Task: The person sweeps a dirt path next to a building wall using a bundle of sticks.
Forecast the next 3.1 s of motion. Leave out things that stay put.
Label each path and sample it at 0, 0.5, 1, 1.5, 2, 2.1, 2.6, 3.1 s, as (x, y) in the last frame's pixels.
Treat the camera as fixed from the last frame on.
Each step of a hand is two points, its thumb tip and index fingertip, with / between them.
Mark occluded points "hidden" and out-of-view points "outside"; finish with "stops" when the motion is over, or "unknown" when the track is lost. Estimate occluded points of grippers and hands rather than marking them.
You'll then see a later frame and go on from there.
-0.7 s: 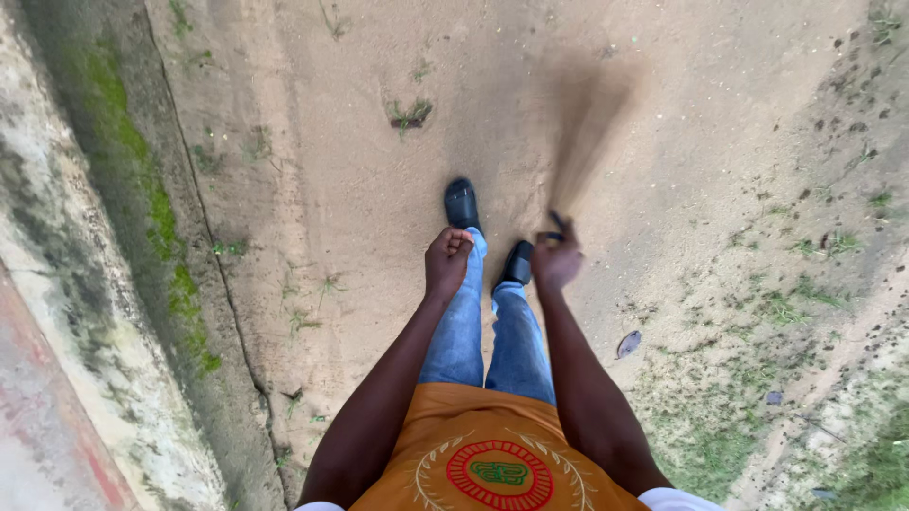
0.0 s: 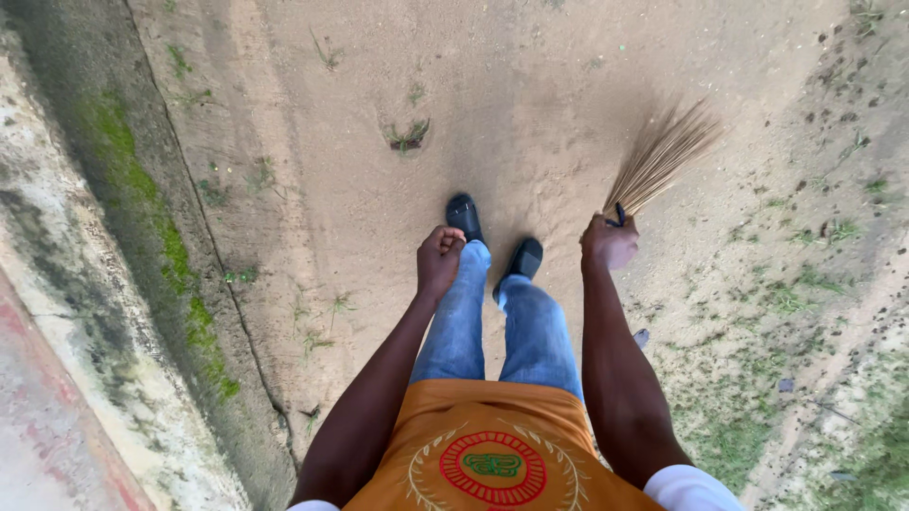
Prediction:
brown stick bundle broom: (653, 168) (450, 109) (683, 60) (519, 41) outside outside outside outside
left hand: (461, 240)/(461, 236) (458, 209)/(458, 204) (505, 177)/(504, 173) (505, 165)/(504, 161) (531, 124)/(528, 121) (523, 118)/(521, 114) (500, 52)/(498, 49) (470, 3)/outside
right hand: (595, 217)/(619, 215) (510, 186)/(511, 157) (619, 158)/(638, 140) (570, 127)/(569, 109) (605, 102)/(627, 74) (560, 94)/(575, 61) (646, 61)/(669, 55) outside

